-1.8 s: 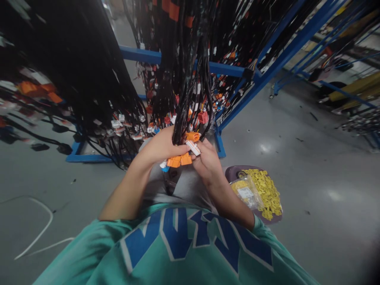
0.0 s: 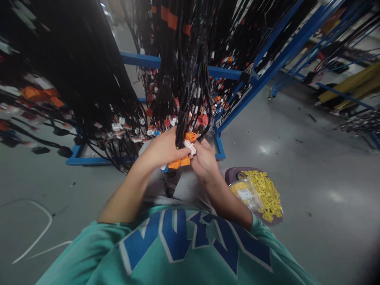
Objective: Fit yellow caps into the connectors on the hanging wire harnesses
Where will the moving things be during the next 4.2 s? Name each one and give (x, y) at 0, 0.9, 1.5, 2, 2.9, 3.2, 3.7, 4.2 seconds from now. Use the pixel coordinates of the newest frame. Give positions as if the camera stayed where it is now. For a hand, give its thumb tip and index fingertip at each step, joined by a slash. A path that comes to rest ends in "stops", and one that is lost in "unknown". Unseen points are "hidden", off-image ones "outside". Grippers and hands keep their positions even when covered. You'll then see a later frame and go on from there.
black wire harness bunch with orange, white and blue connectors: (183, 148) (183, 148) (181, 147) (172, 146) (174, 147) (175, 147) (179, 149) (179, 148)
left hand: (188, 148)/(189, 134) (188, 147)/(188, 131) (190, 147)/(189, 135) (176, 149)/(183, 135) (176, 151)/(179, 140) (180, 154)/(182, 142) (187, 154)/(183, 144) (188, 153)/(184, 146)
right hand: (191, 137)/(195, 138) (190, 138)/(192, 137) (190, 138)/(189, 139) (190, 146)/(187, 145) (189, 161)/(187, 157) (197, 152)/(195, 150) (195, 146)/(194, 148) (190, 145)/(190, 146)

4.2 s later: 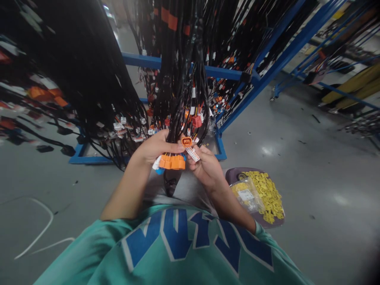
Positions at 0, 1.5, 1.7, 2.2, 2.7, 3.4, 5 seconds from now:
black wire harness bunch with orange, white and blue connectors: (179, 147) (179, 146) (179, 147) (177, 143) (162, 139) (131, 135) (158, 138)
left hand: (187, 152)/(183, 145) (188, 147)/(188, 142) (187, 150)/(186, 141) (183, 144)/(189, 136) (168, 141)/(169, 135) (140, 134)/(139, 127) (164, 140)/(160, 137)
right hand: (189, 144)/(190, 146) (192, 142)/(192, 144) (195, 146)/(197, 147) (193, 149)/(195, 151) (181, 148)/(183, 143) (183, 151)/(183, 148) (180, 148)/(181, 147)

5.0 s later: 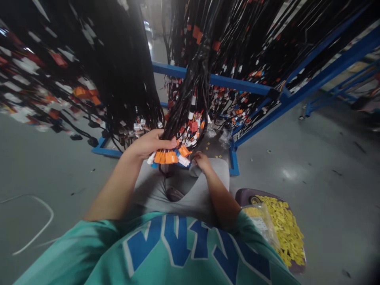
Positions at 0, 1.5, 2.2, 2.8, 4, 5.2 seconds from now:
black wire harness bunch with orange, white and blue connectors: (172, 145) (192, 161) (195, 164) (192, 163) (188, 162) (190, 150)
left hand: (178, 148)/(174, 144) (195, 161)/(201, 159) (201, 167)/(203, 164) (192, 168)/(208, 164) (188, 170)/(203, 154) (193, 138)/(198, 140)
right hand: (192, 155)/(192, 155) (218, 183)/(223, 165) (212, 173)/(210, 160) (259, 182)/(275, 165) (225, 159)/(223, 166) (207, 165)/(213, 161)

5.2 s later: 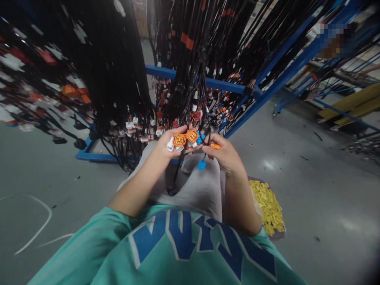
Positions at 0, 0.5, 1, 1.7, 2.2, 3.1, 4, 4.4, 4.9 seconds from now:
black wire harness bunch with orange, white and blue connectors: (185, 138) (179, 136) (183, 139) (182, 133) (186, 141) (180, 139) (177, 130) (170, 129) (173, 126)
left hand: (186, 128)/(191, 128) (175, 131)/(179, 127) (181, 129)/(194, 128) (178, 126)/(188, 122) (183, 132)/(190, 132) (178, 122)/(180, 123) (171, 116)/(169, 114) (164, 114)/(162, 114) (161, 115)/(157, 125)
right hand: (201, 148)/(205, 145) (203, 156)/(200, 155) (203, 153)/(201, 154) (200, 149)/(202, 153) (193, 147)/(193, 140) (198, 148)/(196, 148) (197, 148)/(196, 147) (203, 148)/(202, 148) (192, 151)/(190, 151)

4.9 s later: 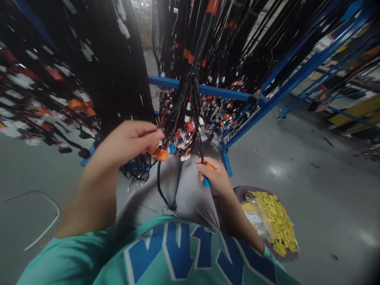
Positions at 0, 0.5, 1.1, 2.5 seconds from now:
black wire harness bunch with orange, white and blue connectors: (175, 141) (167, 142) (152, 151) (158, 153)
left hand: (163, 133)/(159, 141) (167, 149)/(167, 146) (147, 143)/(157, 138) (152, 147)/(154, 140)
right hand: (196, 167)/(193, 165) (160, 187)/(159, 166) (180, 143)/(187, 132) (186, 148)/(184, 153)

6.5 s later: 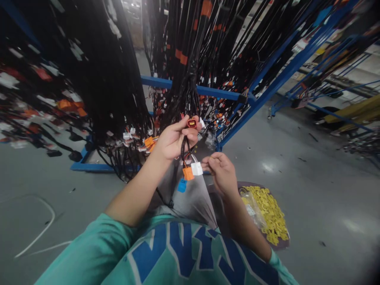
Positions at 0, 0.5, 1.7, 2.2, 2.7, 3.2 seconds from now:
black wire harness bunch with orange, white and blue connectors: (187, 152) (189, 156) (190, 160) (194, 163) stops
left hand: (188, 117)/(196, 118) (198, 147)/(197, 143) (199, 144)/(202, 152) stops
right hand: (209, 159)/(212, 158) (189, 163)/(192, 156) (205, 167)/(204, 164) (202, 163)/(200, 164) (200, 162)/(207, 158) (199, 159)/(203, 158)

